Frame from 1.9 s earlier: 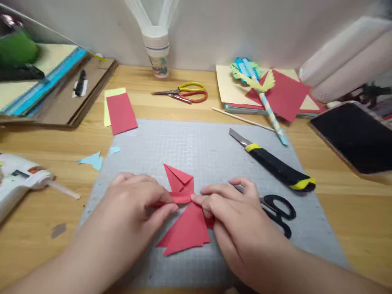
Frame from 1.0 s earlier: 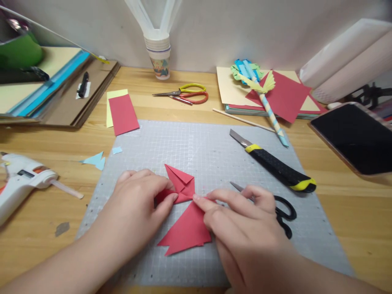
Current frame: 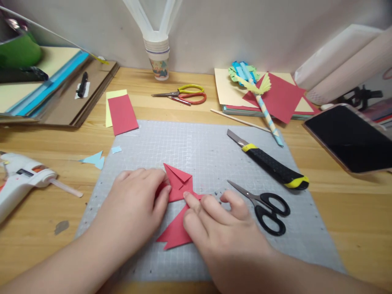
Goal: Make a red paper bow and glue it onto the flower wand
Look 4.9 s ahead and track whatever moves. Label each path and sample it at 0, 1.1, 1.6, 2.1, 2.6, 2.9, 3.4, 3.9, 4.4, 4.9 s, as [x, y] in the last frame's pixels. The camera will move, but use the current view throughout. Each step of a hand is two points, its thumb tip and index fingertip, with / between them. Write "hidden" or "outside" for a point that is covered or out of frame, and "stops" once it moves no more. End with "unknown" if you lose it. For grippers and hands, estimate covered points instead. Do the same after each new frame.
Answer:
red folded paper bow: [181, 203] [178, 207] [190, 218] [193, 210] [202, 222] [205, 221] [198, 212] stops
left hand: [168, 188]/[162, 196] [150, 199]/[154, 178] [188, 248]/[183, 216] [165, 209]/[169, 207] [195, 230]/[199, 224] [200, 221]/[207, 208] [194, 208]/[190, 197] [197, 210]/[201, 194] [195, 211]/[204, 201] [194, 212]/[204, 198]
right hand: [201, 231]/[189, 217] [203, 232]/[189, 222] [224, 203]/[214, 204] [217, 211]/[201, 186] [219, 214]/[214, 194] [225, 205]/[221, 212] [218, 193]/[205, 179] [229, 209]/[231, 209] [217, 198]/[217, 207] [216, 191]/[218, 205]

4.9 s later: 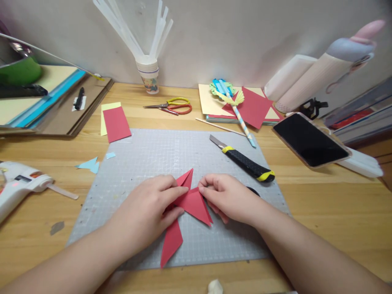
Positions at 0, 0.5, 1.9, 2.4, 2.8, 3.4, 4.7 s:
red folded paper bow: [186, 204] [185, 208] [180, 201] [178, 204] [176, 206] stops
left hand: [181, 206]/[189, 194] [183, 202]/[189, 194] [178, 190]/[190, 183] [180, 186]/[181, 191] [181, 186]/[181, 191] [176, 196]/[176, 198] [177, 201]/[177, 200]
right hand: [200, 187]/[201, 199] [198, 191]/[198, 200] [196, 183]/[190, 178] [195, 187]/[190, 180] [204, 206]/[189, 209] [192, 206]/[188, 204] [196, 212]/[187, 205]

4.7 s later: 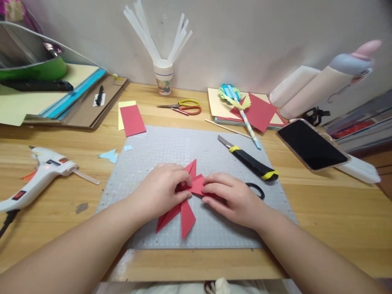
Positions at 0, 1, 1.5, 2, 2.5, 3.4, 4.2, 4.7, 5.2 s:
red folded paper bow: [188, 197] [190, 195] [186, 192] [186, 191] [188, 190] [187, 187] [189, 184] stops
left hand: [189, 191]/[189, 190] [188, 190]/[187, 194] [182, 196]/[179, 197] [183, 191]/[182, 193] [186, 184]/[182, 191] [182, 188]/[184, 186] [170, 200]/[186, 192] [171, 203]/[190, 189] [173, 203]/[185, 194]
right hand: [207, 200]/[199, 194] [205, 197]/[203, 196] [203, 198]/[196, 195] [197, 188]/[193, 193] [197, 184]/[198, 191] [200, 180]/[206, 186] stops

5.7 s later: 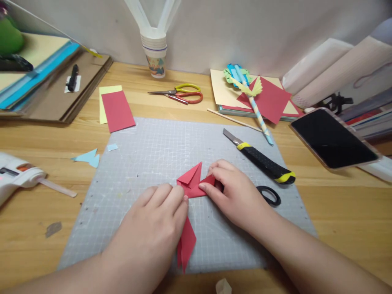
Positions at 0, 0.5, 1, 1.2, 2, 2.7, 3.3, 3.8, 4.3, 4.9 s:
red folded paper bow: [190, 194] [190, 191] [190, 190] [191, 189] [191, 194] [186, 206] [193, 215] [196, 213] stops
left hand: [174, 213]/[184, 210] [174, 211]/[195, 197] [175, 213]/[194, 195] [175, 212]/[193, 197] [184, 206]/[174, 222] [180, 203]/[165, 225] [191, 216]/[198, 213] [195, 210]/[199, 208] [196, 205]/[198, 206] [195, 204]/[191, 209]
right hand: [203, 182]/[214, 191] [202, 182]/[213, 190] [215, 188]/[209, 169] [204, 222]/[195, 199] [226, 203]/[212, 204] [174, 272]/[182, 224] [218, 221]/[210, 220] [217, 222]/[210, 217] [217, 222]/[210, 215] [211, 202]/[207, 210]

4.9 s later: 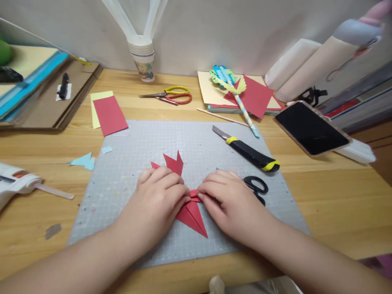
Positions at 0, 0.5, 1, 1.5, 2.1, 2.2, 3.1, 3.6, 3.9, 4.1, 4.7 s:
red folded paper bow: [190, 203] [189, 201] [184, 200] [181, 198] [181, 197] [181, 198] [180, 195] [180, 195] [181, 195] [181, 195] [184, 199]
left hand: [188, 197]/[185, 202] [187, 193]/[184, 201] [176, 208]/[180, 206] [163, 214]/[180, 202] [165, 213]/[177, 207] [171, 210]/[178, 207] [156, 225]/[178, 202] [159, 226]/[181, 198] [158, 222]/[180, 201] [158, 224]/[176, 211] [181, 190]/[180, 197]
right hand: [202, 194]/[200, 201] [196, 189]/[199, 196] [191, 194]/[196, 197] [190, 191]/[191, 198] [190, 187]/[192, 196] [189, 186]/[192, 196] [190, 186]/[195, 197] [190, 186]/[196, 197] [190, 186]/[195, 197] [191, 187]/[194, 197] [190, 189]/[190, 196]

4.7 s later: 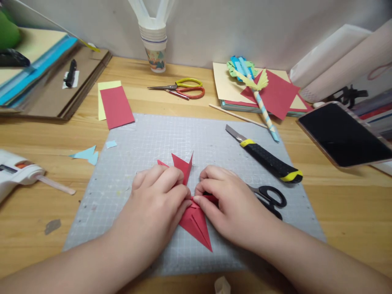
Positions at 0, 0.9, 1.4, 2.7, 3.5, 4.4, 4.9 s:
red folded paper bow: [190, 206] [194, 206] [197, 203] [195, 200] [188, 206] [184, 193] [189, 212]
left hand: [189, 195]/[186, 203] [191, 195]/[187, 201] [194, 196]/[200, 197] [178, 207]/[192, 209] [174, 200]/[183, 197] [155, 191]/[160, 198] [146, 214]/[185, 192]
right hand: [198, 194]/[198, 202] [210, 194]/[216, 204] [213, 187]/[219, 194] [227, 218]/[214, 201] [209, 224]/[193, 208] [181, 162]/[173, 173] [213, 210]/[198, 203]

